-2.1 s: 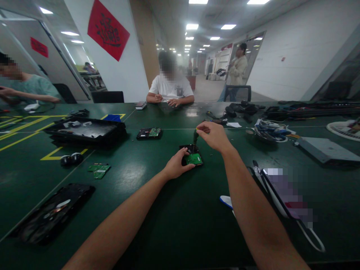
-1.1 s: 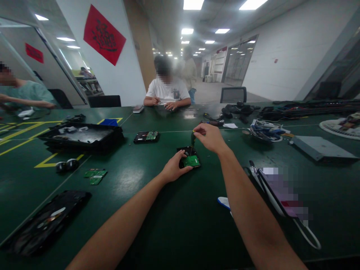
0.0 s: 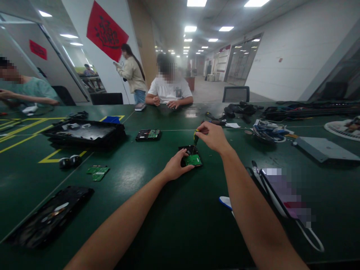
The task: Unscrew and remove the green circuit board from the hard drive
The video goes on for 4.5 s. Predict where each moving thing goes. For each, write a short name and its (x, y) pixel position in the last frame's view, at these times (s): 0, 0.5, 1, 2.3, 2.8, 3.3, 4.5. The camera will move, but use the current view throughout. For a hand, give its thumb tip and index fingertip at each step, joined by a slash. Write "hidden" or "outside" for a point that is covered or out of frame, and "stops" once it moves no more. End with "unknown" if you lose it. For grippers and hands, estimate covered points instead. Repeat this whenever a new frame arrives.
yellow and black screwdriver: (196, 139) (196, 139) (195, 139) (198, 135) (203, 130) (212, 148) (211, 148)
right hand: (197, 132)/(198, 131) (197, 132)/(197, 131) (197, 132)/(197, 131) (193, 137)/(195, 131) (198, 131)/(199, 127) (210, 155)/(210, 153) (209, 155)/(210, 154)

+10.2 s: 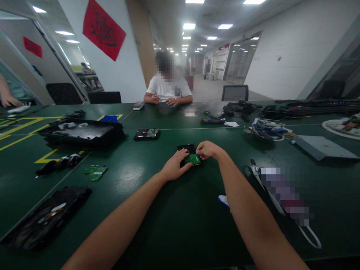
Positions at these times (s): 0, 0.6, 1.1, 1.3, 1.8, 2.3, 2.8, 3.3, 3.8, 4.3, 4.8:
yellow and black screwdriver: (201, 148) (201, 148) (202, 148) (201, 148) (201, 148) (201, 148) (206, 137) (202, 133) stops
right hand: (197, 153)/(197, 152) (196, 153)/(197, 152) (196, 153)/(196, 152) (196, 153)/(197, 152) (196, 153)/(196, 152) (195, 153)/(196, 152) (202, 143)/(201, 139) (199, 134)/(201, 132) stops

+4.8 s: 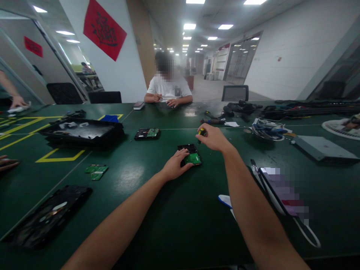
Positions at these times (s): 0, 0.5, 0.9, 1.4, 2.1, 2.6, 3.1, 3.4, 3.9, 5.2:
right hand: (198, 136)/(198, 133) (196, 138)/(194, 133) (196, 139)/(192, 132) (196, 139)/(192, 132) (193, 136)/(190, 133) (195, 133)/(194, 133) (198, 130)/(198, 133) (200, 128)/(195, 130) (199, 128)/(197, 129) (200, 128)/(198, 129)

